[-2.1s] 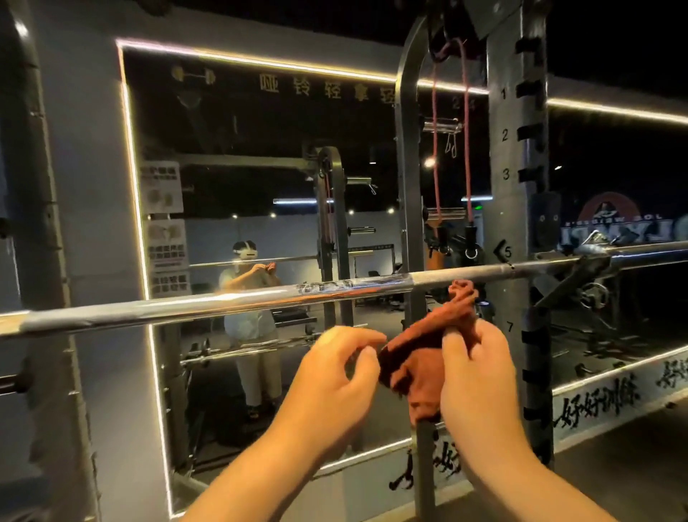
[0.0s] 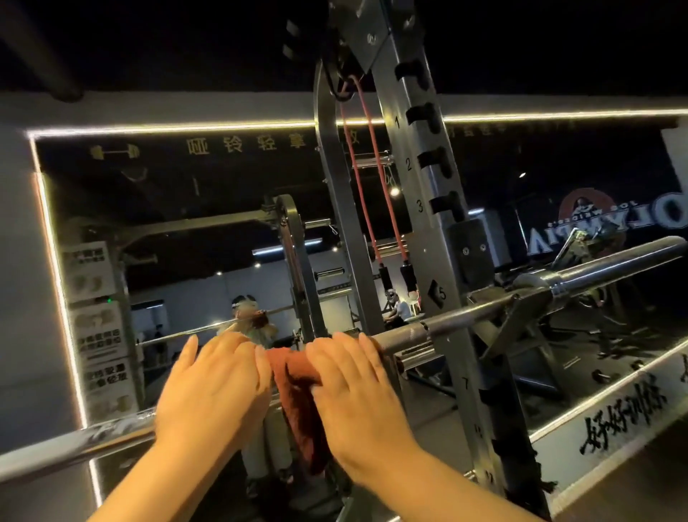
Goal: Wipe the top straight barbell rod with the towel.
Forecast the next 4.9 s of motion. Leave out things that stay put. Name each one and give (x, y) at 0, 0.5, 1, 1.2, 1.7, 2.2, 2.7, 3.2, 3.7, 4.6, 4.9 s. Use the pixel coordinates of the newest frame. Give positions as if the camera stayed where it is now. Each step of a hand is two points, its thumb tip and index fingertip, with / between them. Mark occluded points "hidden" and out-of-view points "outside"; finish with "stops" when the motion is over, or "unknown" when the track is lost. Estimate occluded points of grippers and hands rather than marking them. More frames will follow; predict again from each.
reddish-brown towel: (301, 393) (314, 391) (290, 397) (290, 415) (285, 421) (293, 400) (323, 397) (320, 399) (318, 394) (370, 356) (379, 385)
left hand: (260, 374)/(263, 365) (241, 353)/(239, 372) (254, 361)/(247, 371) (263, 361)/(252, 370) (255, 357)/(249, 365) (251, 371)/(247, 367) (244, 366)/(240, 383) (267, 347)/(266, 368) (273, 345)/(269, 364) stops
right hand: (313, 386)/(308, 352) (321, 373)/(317, 353) (291, 367)/(295, 366) (281, 358)/(298, 366) (278, 359)/(283, 370) (295, 358)/(298, 362) (308, 350)/(316, 356) (314, 353)/(319, 360) (306, 350)/(315, 366) (375, 327)/(368, 333) (365, 343)/(364, 340)

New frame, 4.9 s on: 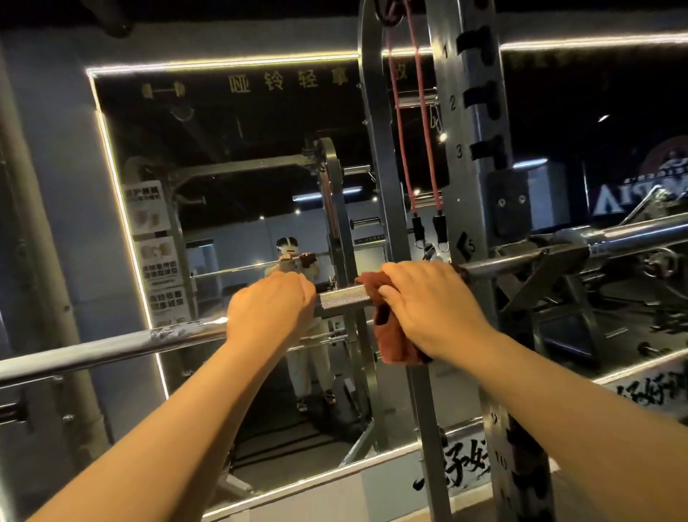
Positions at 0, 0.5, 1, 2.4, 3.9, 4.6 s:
reddish-brown towel: (392, 323) (391, 305) (383, 301) (404, 296) (425, 277) (416, 268)
left hand: (300, 283)/(295, 299) (330, 274)/(329, 298) (331, 277)/(329, 302) (332, 284)/(328, 298) (334, 279)/(328, 300) (337, 275)/(330, 299)
right hand: (381, 284)/(382, 282) (392, 313)/(394, 268) (382, 304)/(387, 269) (414, 270)/(408, 266) (413, 247)/(419, 232) (430, 252)/(428, 273)

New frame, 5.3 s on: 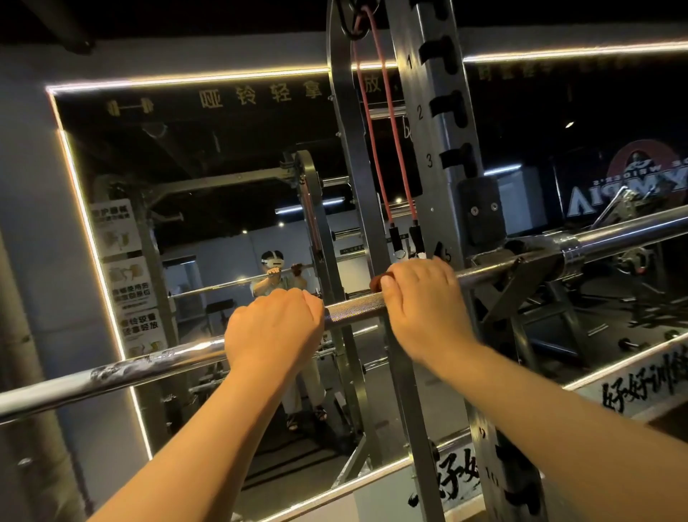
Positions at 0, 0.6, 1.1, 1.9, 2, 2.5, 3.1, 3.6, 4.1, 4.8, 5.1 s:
reddish-brown towel: (381, 282) (363, 287) (375, 282) (391, 283) (420, 271) (421, 271) (440, 267) (434, 270) (443, 284) (456, 304) (454, 304)
left hand: (302, 293)/(298, 320) (304, 294)/(301, 322) (300, 295)/(298, 322) (314, 301)/(299, 312) (336, 289)/(316, 312) (366, 286)/(354, 299) (368, 283)/(354, 300) stops
right hand: (385, 277)/(384, 289) (363, 286)/(360, 294) (380, 280)/(377, 283) (401, 285)/(398, 279) (428, 267)/(427, 271) (423, 264)/(427, 279) (446, 267)/(446, 270) (443, 261)/(446, 276) (431, 263)/(442, 280) (422, 260)/(441, 282) (435, 265)/(448, 278)

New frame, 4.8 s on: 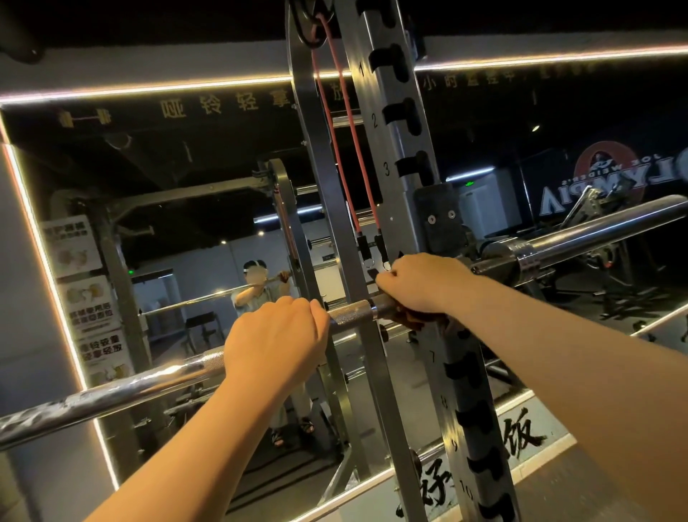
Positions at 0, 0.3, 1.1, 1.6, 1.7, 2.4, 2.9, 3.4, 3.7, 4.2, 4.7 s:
reddish-brown towel: (414, 317) (413, 317) (341, 300) (344, 297) (348, 300) (340, 298) (367, 285) (287, 321) (309, 308) (281, 317) (280, 307)
left hand: (320, 300)/(306, 323) (316, 298)/(304, 324) (320, 297)/(306, 323) (315, 302)/(303, 323) (317, 307)/(305, 320) (262, 328)/(247, 343) (231, 321)/(209, 344) (238, 336)/(216, 345) (193, 340)/(175, 368) (194, 351)/(182, 366) (155, 357)/(152, 367)
right hand: (378, 272)/(398, 294) (392, 277)/(405, 291) (348, 307)/(345, 296) (350, 311)/(348, 295) (358, 314)/(357, 294) (350, 302)/(351, 293) (372, 285)/(374, 284) (293, 332)/(301, 314) (314, 316)/(317, 306) (285, 325)/(297, 313) (288, 326)/(303, 306)

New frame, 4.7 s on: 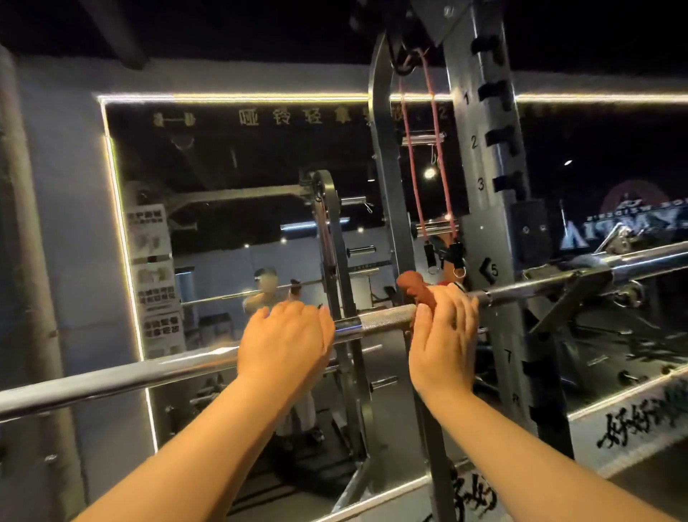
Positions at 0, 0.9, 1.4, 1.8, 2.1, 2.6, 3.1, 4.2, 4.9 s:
reddish-brown towel: (417, 290) (365, 308) (350, 315) (366, 305) (403, 305) (430, 301) (462, 291) (499, 280) (462, 287)
left hand: (322, 318)/(311, 327) (325, 321)/(316, 335) (332, 309)/(320, 328) (351, 311)/(346, 325) (357, 303)/(347, 328) (394, 305)/(385, 322) (412, 302)/(401, 306) (429, 301)/(410, 308) (427, 297)/(418, 311)
right hand: (431, 304)/(432, 292) (379, 303)/(364, 310) (368, 327)/(365, 314) (382, 307)/(374, 305) (413, 313)/(415, 294) (445, 307)/(440, 292) (477, 293)/(465, 287) (513, 287)/(506, 283) (475, 288)/(465, 286)

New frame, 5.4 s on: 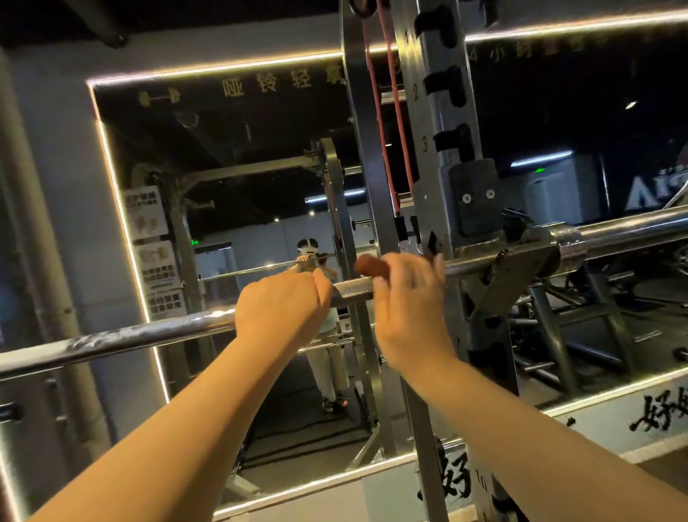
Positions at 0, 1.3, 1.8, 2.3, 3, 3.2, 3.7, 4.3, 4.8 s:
reddish-brown towel: (373, 267) (314, 292) (254, 303) (216, 309) (338, 285) (400, 268) (414, 265) (398, 267) (518, 215)
left hand: (317, 280)/(306, 294) (276, 297)/(264, 300) (226, 301)/(223, 307) (191, 275)/(201, 290) (270, 301)/(261, 299) (268, 296)/(261, 303) (334, 285)/(321, 295) (343, 283)/(339, 300) (416, 255)/(416, 277)
right hand: (378, 278)/(376, 267) (320, 305)/(322, 278) (260, 327)/(267, 292) (224, 334)/(226, 302) (345, 301)/(349, 276) (407, 273)/(414, 262) (422, 270)/(424, 262) (415, 289)/(410, 262) (542, 226)/(536, 204)

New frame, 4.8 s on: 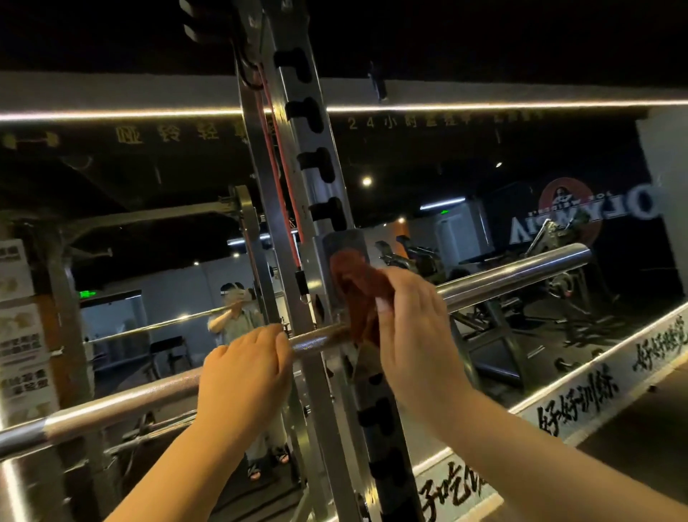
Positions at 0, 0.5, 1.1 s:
reddish-brown towel: (361, 293) (421, 277) (421, 280)
left hand: (282, 330)/(284, 351) (377, 297)/(379, 291) (415, 291)/(404, 298)
right hand: (378, 303)/(377, 281) (434, 287)/(432, 269) (431, 286)/(423, 287)

